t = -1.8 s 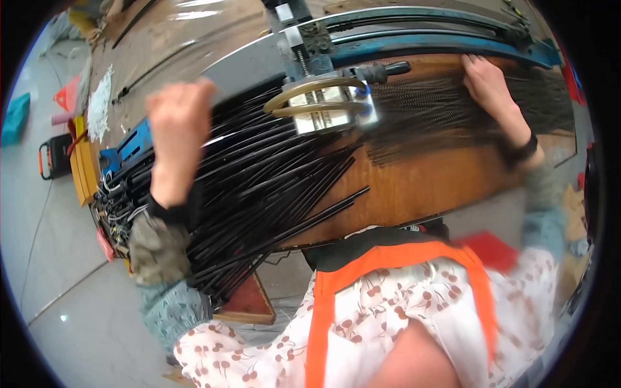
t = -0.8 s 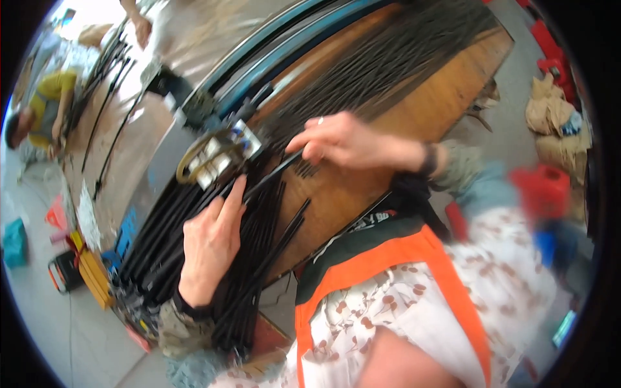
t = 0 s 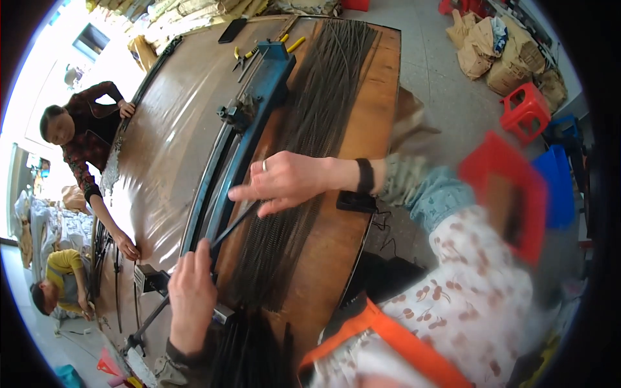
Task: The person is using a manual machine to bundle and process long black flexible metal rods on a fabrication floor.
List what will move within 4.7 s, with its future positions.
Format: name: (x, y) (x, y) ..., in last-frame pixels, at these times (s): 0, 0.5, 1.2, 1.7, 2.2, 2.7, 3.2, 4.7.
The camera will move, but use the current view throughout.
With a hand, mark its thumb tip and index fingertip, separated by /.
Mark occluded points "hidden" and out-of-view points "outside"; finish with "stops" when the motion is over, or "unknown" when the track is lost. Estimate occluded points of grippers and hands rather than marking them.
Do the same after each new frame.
black rod with end fitting: (189, 272) (165, 296) (185, 324) (192, 331) (143, 382) (165, 384) (180, 298) (173, 299)
long thin coil spring: (296, 160) (252, 178) (227, 240) (217, 255) (131, 241) (88, 314) (211, 172) (183, 257)
left hand: (199, 264)/(197, 243) (165, 298)/(162, 279) (180, 341)/(175, 329) (171, 352)/(163, 341) outside outside (169, 314)/(168, 313) (170, 303)/(169, 308)
right hand: (259, 177)/(241, 154) (236, 202)/(229, 194) (221, 259)/(216, 250) (211, 255)/(192, 250) (164, 299)/(160, 296) (171, 292)/(169, 292) (232, 110)/(227, 112) (227, 267)/(216, 264)

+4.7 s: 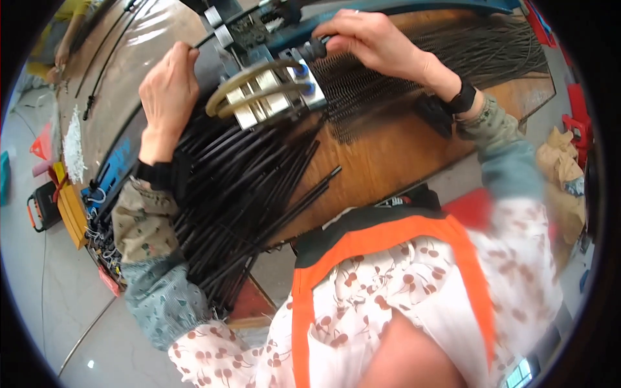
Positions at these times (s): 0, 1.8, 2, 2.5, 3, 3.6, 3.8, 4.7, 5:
black rod with end fitting: (165, 78) (109, 39) (109, 39) (109, 39) (109, 39) (109, 39) (109, 39) hidden hidden
black rod with end fitting: hidden (70, 132) (88, 194) (98, 187) (159, 100) (171, 97) (159, 110) (116, 86) (117, 72)
long thin coil spring: hidden outside outside (96, 35) outside outside outside hidden hidden
left hand: (192, 54)/(184, 60) (59, 144)/(49, 131) (71, 202)/(62, 192) (83, 185)/(74, 175) (187, 60)/(177, 70) (201, 58)/(195, 64) (195, 61)/(186, 70) (146, 85)/(142, 80) (298, 220)/(290, 219)
right hand: (335, 53)/(328, 40) (263, 16)/(260, 12) (185, 31)/(185, 27) (239, 6)/(234, 9) outside outside (387, 30)/(378, 12) (371, 152)/(367, 144) (365, 154)/(364, 150)

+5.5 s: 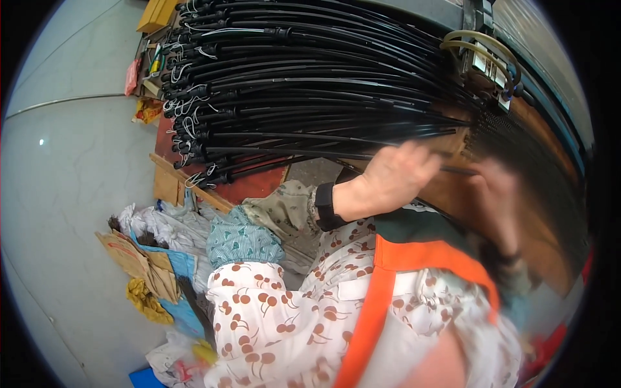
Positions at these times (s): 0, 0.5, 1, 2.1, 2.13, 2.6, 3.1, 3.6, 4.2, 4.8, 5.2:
black rod with end fitting: (335, 155) outside (463, 2) outside outside outside outside outside outside outside outside
long thin coil spring: hidden (553, 171) (576, 169) hidden hidden hidden (553, 97) (540, 90) (514, 51) hidden hidden
left hand: (420, 173)/(428, 167) (491, 50)/(531, 67) (544, 77)/(555, 83) unknown
right hand: (475, 182)/(471, 168) (547, 166)/(566, 158) (567, 160)/(579, 155) (507, 31)/(505, 28) (495, 16)/(492, 14) (448, 13)/(453, 13) unknown

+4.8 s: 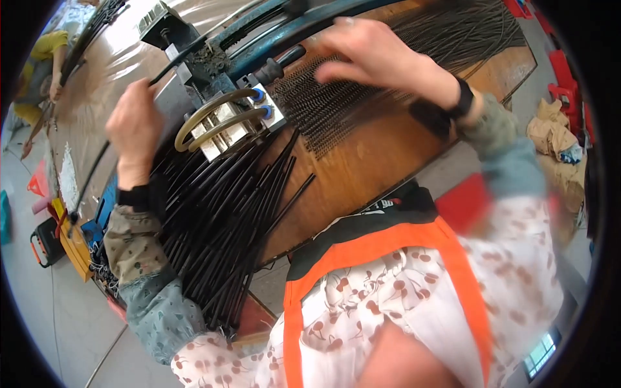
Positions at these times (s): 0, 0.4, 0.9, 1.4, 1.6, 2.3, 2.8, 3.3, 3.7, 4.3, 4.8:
black rod with end fitting: (131, 105) (103, 98) stops
black rod with end fitting: hidden hidden hidden (250, 255) (251, 259) (181, 207) (325, 1) (237, 10) (112, 120) (44, 228) (59, 241)
long thin coil spring: hidden (419, 97) (428, 92) (413, 102) (417, 100) (452, 56) (470, 32) (433, 18) (386, 8) outside hidden
left hand: (143, 96)/(140, 95) (109, 84)/(103, 76) (157, 209)/(133, 209) (277, 226)/(271, 223) (276, 223)/(272, 218) (228, 146)/(239, 102) (316, 20)/outside (266, 11)/outside (191, 76)/(216, 31) (68, 154)/(61, 144) (63, 233)/(55, 228)
right hand: (332, 81)/(335, 63) (359, 131)/(355, 127) (358, 138)/(361, 134) (326, 165)/(327, 155) (329, 169)/(326, 159) (401, 50)/(412, 24) (451, 15)/outside (414, 16)/outside (395, 15)/outside outside (165, 63)/(166, 56)

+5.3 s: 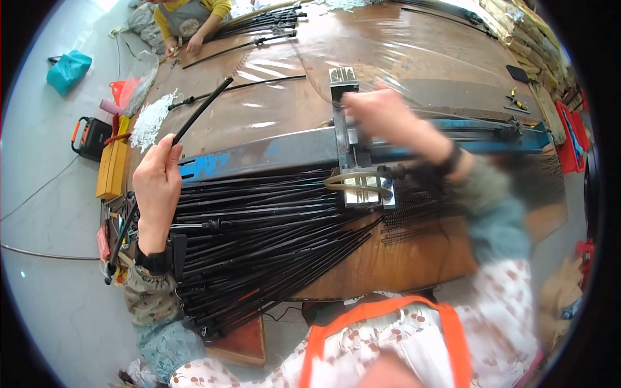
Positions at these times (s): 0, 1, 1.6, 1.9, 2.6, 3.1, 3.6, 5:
black rod with end fitting: (165, 150) (245, 143) (267, 142) (273, 141) (245, 121) stops
black rod with end fitting: hidden hidden hidden hidden (274, 222) (291, 225) (313, 228) (428, 137)
long thin coil spring: (296, 44) (427, 121) (367, 124) hidden hidden hidden hidden hidden
left hand: (178, 146)/(173, 136) (324, 132)/(317, 132) (312, 132)/(303, 135) (313, 131)/(304, 134) (307, 216)/(304, 213) (333, 224)/(328, 221) (362, 237)/(361, 230) (428, 145)/(444, 137)
right hand: (362, 115)/(358, 115) (491, 129)/(490, 125) (434, 182)/(435, 168) (412, 180)/(410, 166) (409, 231)/(409, 222) (397, 210)/(397, 205) (421, 226)/(408, 213) (486, 175)/(500, 157)

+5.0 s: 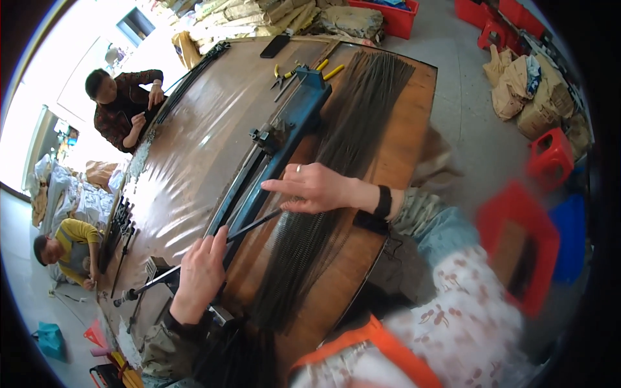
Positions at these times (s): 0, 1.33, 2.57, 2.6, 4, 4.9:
black rod with end fitting: (199, 257) (165, 341) (136, 376) (140, 379) (168, 322) (169, 317)
long thin coil spring: (325, 179) (230, 226) (125, 239) (122, 243) (242, 186) hidden
left hand: (217, 249)/(218, 230) (183, 313)/(174, 299) (135, 372)/(129, 369) (140, 375)/(133, 372) (183, 294)/(183, 299) (178, 295)/(176, 299)
right hand: (286, 195)/(270, 175) (242, 232)/(240, 229) (164, 286)/(162, 282) (163, 287)/(161, 284) (272, 140)/(265, 138) (241, 265)/(230, 263)

